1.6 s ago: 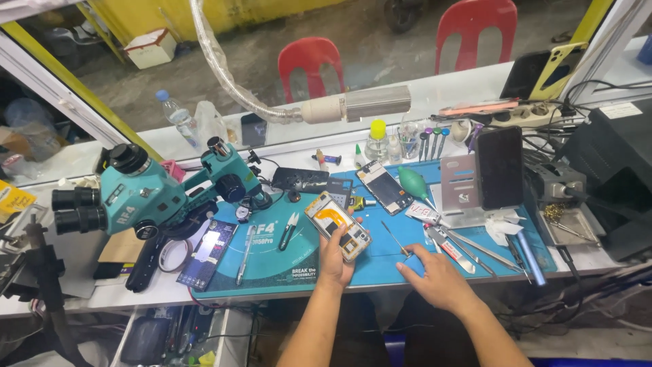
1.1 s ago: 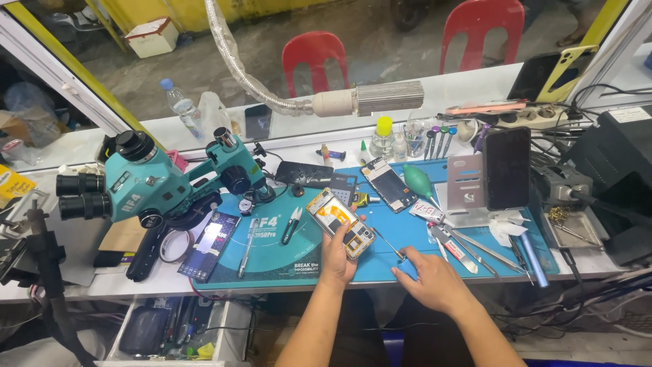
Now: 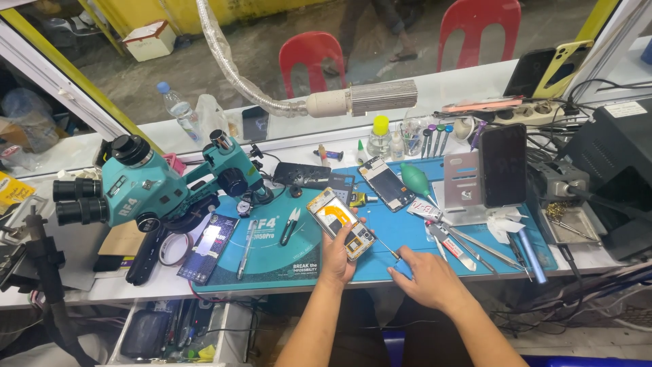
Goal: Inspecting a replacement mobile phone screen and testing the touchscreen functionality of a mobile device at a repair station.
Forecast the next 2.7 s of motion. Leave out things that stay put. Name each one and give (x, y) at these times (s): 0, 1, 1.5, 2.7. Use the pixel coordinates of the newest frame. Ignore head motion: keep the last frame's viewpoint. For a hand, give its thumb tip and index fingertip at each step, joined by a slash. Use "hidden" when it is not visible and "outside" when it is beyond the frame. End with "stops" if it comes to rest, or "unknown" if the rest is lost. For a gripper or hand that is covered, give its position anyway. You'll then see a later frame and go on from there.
smartphone with back cover removed: (340, 223) (335, 218) (338, 218) (361, 238)
blue rotary tool with thin metal rod: (404, 266) (417, 257) (420, 256) (444, 292)
left hand: (349, 222)/(335, 205) (335, 220)/(337, 202) (332, 218)/(339, 200) (362, 235)/(359, 223)
right hand: (390, 270)/(404, 266) (401, 257)/(408, 254) (403, 256)/(410, 252) (430, 277)/(429, 267)

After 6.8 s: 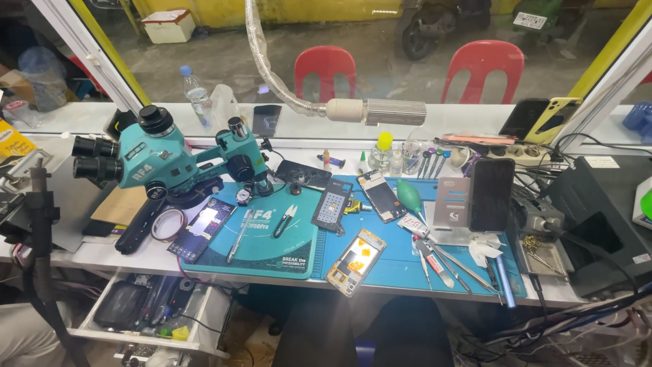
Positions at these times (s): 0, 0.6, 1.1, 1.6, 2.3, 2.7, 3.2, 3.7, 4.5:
smartphone with back cover removed: (357, 262) (357, 262) (357, 262) (357, 262) (357, 262) (353, 258) (363, 228) (352, 234) (350, 225)
blue rotary tool with thin metal rod: hidden (203, 269) (187, 230) (174, 237) (170, 242) stops

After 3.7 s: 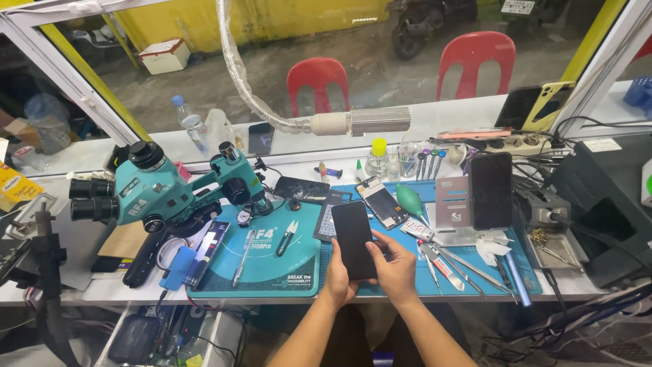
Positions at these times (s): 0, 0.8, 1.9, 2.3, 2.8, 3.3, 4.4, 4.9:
smartphone with back cover removed: (356, 241) (353, 232) (351, 231) (354, 230) (350, 229) (347, 229) (347, 226) (341, 225)
left hand: (333, 238)/(364, 233) (332, 232)/(364, 229) (329, 230)/(366, 233) (337, 227)/(368, 226) (328, 229)/(361, 225) (324, 231)/(360, 229) (328, 225)/(358, 220) (321, 228)/(355, 223)
right hand: (370, 245)/(371, 232) (368, 257)/(371, 241) (385, 247)/(388, 253) (357, 267)/(351, 241) (354, 277)/(350, 253) (366, 268)/(365, 242) (353, 266)/(349, 244) (364, 261)/(361, 237)

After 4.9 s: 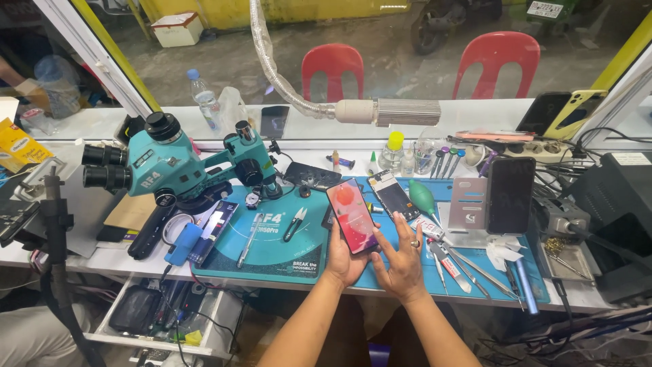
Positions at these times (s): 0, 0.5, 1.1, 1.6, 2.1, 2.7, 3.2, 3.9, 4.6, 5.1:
left hand: (331, 217)/(367, 216) (344, 216)/(373, 212) (335, 217)/(367, 213) (340, 216)/(372, 214) (341, 218)/(368, 213) (333, 216)/(365, 215) stops
right hand: (374, 254)/(372, 230) (362, 255)/(362, 228) (365, 257)/(363, 237) (361, 259)/(360, 231) (364, 253)/(365, 226) (373, 251)/(374, 227) (375, 254)/(378, 227) (375, 255)/(373, 243) (388, 244)/(391, 251) (388, 238)/(392, 244)

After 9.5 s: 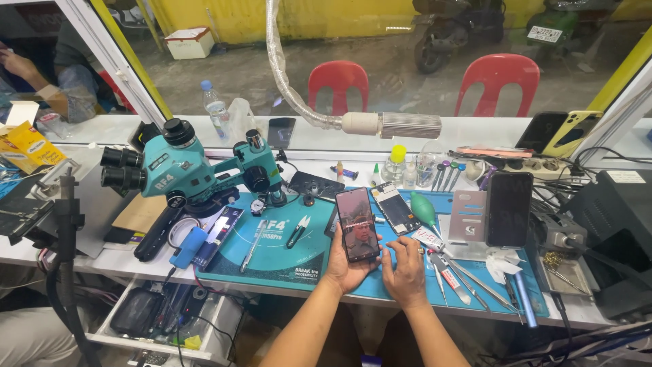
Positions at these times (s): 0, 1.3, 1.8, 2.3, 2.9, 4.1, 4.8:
right hand: (386, 250)/(389, 245) (371, 257)/(382, 229) (368, 266)/(368, 246) (373, 264)/(371, 249) (370, 267)/(368, 250) (368, 268)/(369, 248) (363, 273)/(359, 255)

